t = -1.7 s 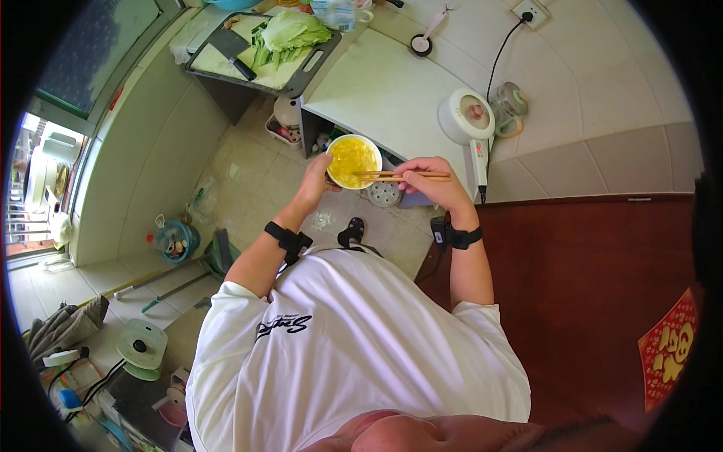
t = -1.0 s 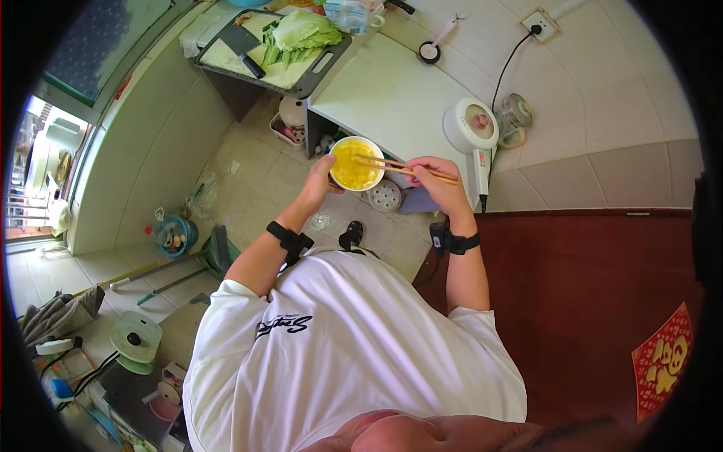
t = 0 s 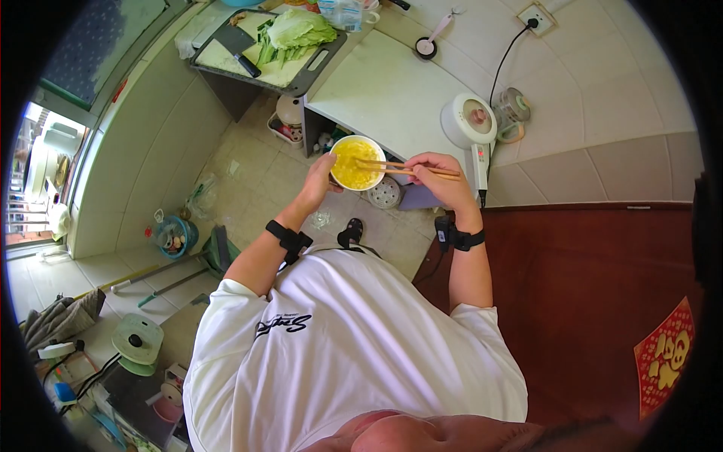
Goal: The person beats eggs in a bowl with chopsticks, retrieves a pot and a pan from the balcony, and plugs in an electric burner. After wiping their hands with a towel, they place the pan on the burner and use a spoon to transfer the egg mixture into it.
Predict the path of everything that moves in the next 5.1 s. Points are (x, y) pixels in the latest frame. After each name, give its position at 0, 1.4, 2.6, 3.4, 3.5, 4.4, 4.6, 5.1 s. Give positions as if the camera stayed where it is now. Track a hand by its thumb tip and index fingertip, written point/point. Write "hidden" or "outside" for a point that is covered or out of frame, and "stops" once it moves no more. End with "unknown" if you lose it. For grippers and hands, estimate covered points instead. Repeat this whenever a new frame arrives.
white bowl of beaten eggs: (357, 164) (352, 179) stops
pair of wooden chopsticks: (407, 169) (399, 175) (398, 183) (400, 177) (400, 185) (399, 187) (398, 188) (399, 180)
right hand: (416, 167)/(407, 165) (409, 167)/(399, 168) (407, 174)/(397, 175) (408, 171)/(398, 170) (405, 178)/(395, 179) (403, 181)/(394, 182) (404, 181)/(395, 183) (409, 174)/(400, 173)

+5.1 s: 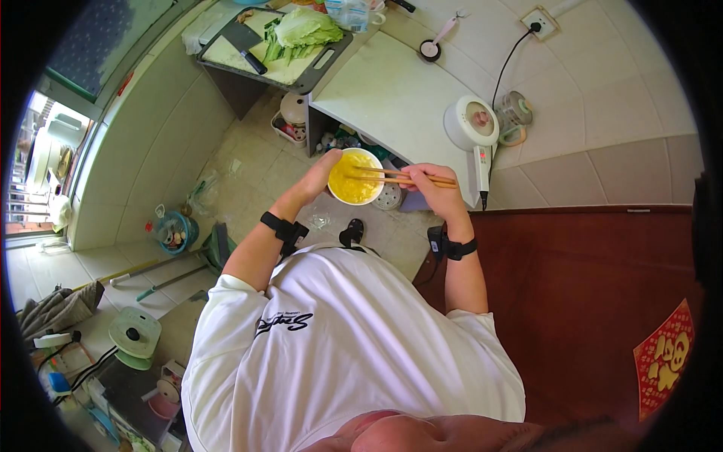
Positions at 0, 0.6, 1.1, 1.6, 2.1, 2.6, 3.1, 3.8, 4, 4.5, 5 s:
white bowl of beaten eggs: (356, 176) (356, 175) (356, 178) (356, 177) (358, 179) (360, 182) (359, 179) (356, 167) (357, 158) stops
pair of wooden chopsticks: (402, 177) (406, 180) (403, 180) (400, 187) (414, 190) (409, 188) (410, 182) (404, 176) (411, 174) (408, 180) (408, 173)
left hand: (338, 151)/(350, 159) (338, 150)/(351, 158) (337, 152)/(350, 162) (337, 152)/(351, 162) (340, 150)/(353, 159) (345, 153)/(356, 163) (345, 152)/(356, 164) (336, 148)/(350, 154) (332, 145)/(344, 144) stops
right hand: (413, 171)/(403, 171) (411, 176)/(402, 176) (413, 175)/(402, 174) (406, 182)/(398, 182) (425, 179)/(417, 180) (414, 178)/(408, 180) (412, 179)/(404, 180) (414, 173)/(405, 173) (419, 171)/(411, 171) (413, 172)/(406, 173) (412, 171)/(404, 173)

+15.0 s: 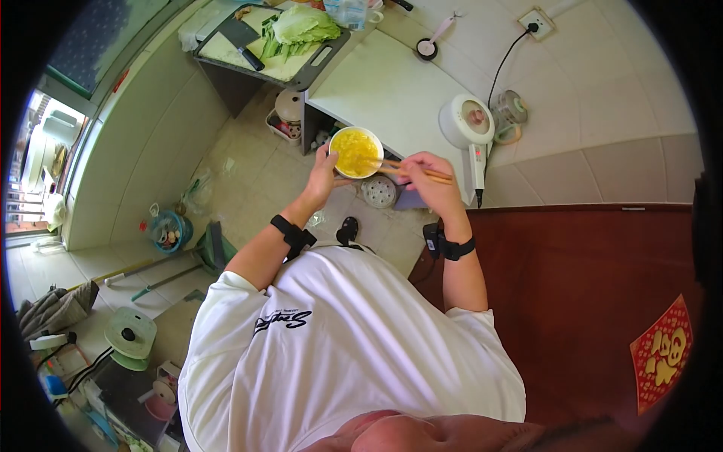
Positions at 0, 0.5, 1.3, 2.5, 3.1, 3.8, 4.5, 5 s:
right hand: (409, 164)/(404, 167) (413, 161)/(408, 164) (407, 165)/(401, 167) (419, 157)/(415, 158) (413, 164)/(409, 167) (417, 152)/(414, 155) (413, 160)/(409, 162) (411, 157)/(408, 160)

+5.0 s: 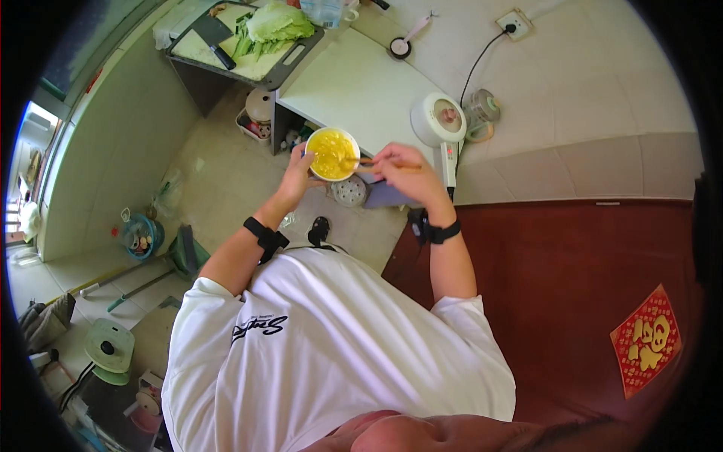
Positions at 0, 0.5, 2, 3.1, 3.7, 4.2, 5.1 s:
white bowl of beaten eggs: (332, 154) (330, 153) (331, 157) (329, 153) (335, 138) (264, 67) (182, 16)
pair of wooden chopsticks: (382, 165) (378, 165) (381, 166) (391, 168) (399, 141) (399, 96) (350, 70)
left hand: (312, 152)/(314, 144) (310, 149)/(312, 142) (310, 152)/(313, 145) (306, 149)/(312, 143) (313, 135)/(318, 128) (239, 68)/(252, 69) (168, 17)/(175, 22)
right hand: (383, 157)/(380, 160) (379, 162)/(374, 160) (383, 164)/(378, 168) (415, 164)/(405, 163) (421, 135)/(412, 137) (427, 101)/(417, 99) (371, 80)/(364, 77)

